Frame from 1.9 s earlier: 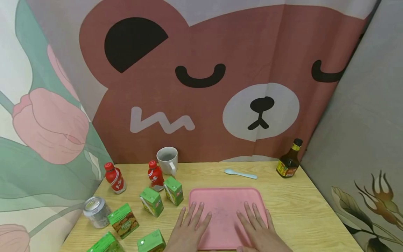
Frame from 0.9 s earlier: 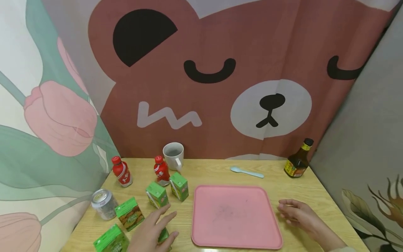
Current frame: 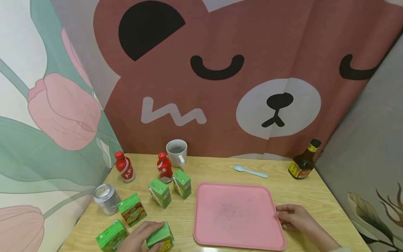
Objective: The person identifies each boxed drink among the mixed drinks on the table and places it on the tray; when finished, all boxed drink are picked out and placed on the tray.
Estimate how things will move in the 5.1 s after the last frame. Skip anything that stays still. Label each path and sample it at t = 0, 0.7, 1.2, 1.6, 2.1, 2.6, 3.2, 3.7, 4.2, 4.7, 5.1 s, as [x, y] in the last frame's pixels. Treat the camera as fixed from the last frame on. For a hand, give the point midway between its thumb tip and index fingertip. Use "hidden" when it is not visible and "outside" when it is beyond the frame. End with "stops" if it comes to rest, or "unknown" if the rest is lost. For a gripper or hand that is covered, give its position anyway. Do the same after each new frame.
small green juice carton: [161, 238] [171, 231] [192, 211] [204, 202] [212, 194] stops
small green juice carton with straw: [182, 183] [182, 183] [182, 183] [182, 183] [182, 183] [182, 183] [182, 183] [182, 183] [190, 187] stops
left hand: [167, 234] [177, 228] [196, 210] [206, 200] [216, 191] [217, 193] [216, 194] [204, 183] [189, 182] stops
right hand: [277, 212] [277, 214] [280, 218] [281, 223] stops

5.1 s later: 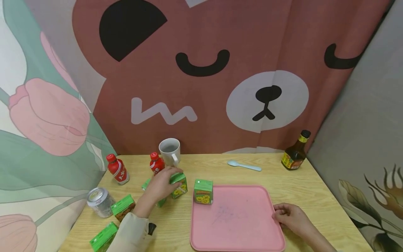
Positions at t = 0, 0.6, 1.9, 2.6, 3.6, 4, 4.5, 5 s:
small green juice carton with straw: [178, 185] [178, 185] [181, 165] [226, 176] [230, 193] stops
left hand: [184, 179] [184, 180] [187, 161] [235, 173] [239, 192] [239, 192] [240, 191] [213, 182]

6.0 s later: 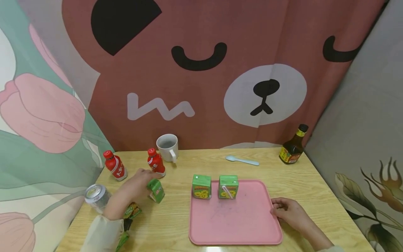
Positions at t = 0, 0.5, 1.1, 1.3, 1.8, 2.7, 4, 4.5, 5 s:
small green juice carton with straw: [156, 190] [158, 193] [169, 189] [169, 189] [170, 188] [171, 188] [247, 179] [259, 182] [257, 186]
left hand: [159, 186] [163, 181] [175, 182] [175, 181] [175, 185] [178, 184] [258, 178] [270, 181] [268, 185]

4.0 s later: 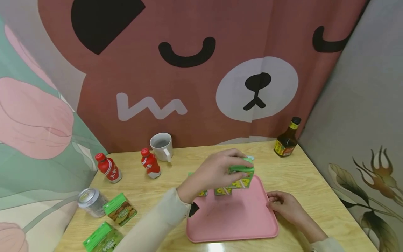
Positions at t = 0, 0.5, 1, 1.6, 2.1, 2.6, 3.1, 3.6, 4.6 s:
small green juice carton with straw: [241, 174] [254, 177] [252, 181] stops
bright green drink carton: [103, 239] [103, 239] [103, 239] [103, 239] [103, 239] [103, 239] [103, 239] [103, 239] [115, 236]
left hand: [251, 173] [264, 175] [263, 179] [262, 182] [263, 176] [227, 172] [155, 199] [122, 223] [124, 229]

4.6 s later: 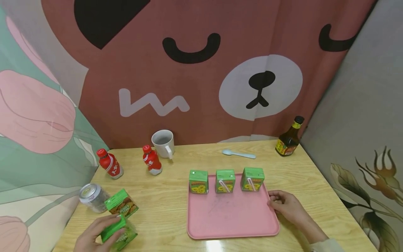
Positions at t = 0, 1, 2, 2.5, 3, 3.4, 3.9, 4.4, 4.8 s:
bright green drink carton: [120, 233] [159, 218] [168, 211] [192, 204] [197, 208] stops
left hand: [126, 225] [165, 216] [174, 209] [199, 203] [205, 207] [206, 211] [207, 211] [196, 203] [166, 199]

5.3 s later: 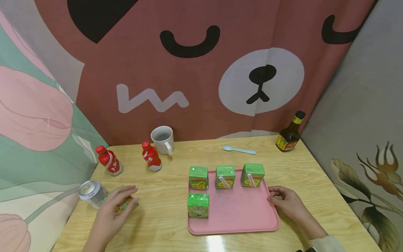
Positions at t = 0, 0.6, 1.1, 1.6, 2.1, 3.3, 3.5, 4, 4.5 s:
green and brown drink carton: [123, 202] [123, 202] [126, 201] [126, 201] [126, 201] [178, 172] [199, 175] [227, 193] [227, 200]
left hand: [138, 197] [127, 199] [129, 196] [129, 198] [129, 198] [185, 172] [205, 176] [235, 193] [235, 201]

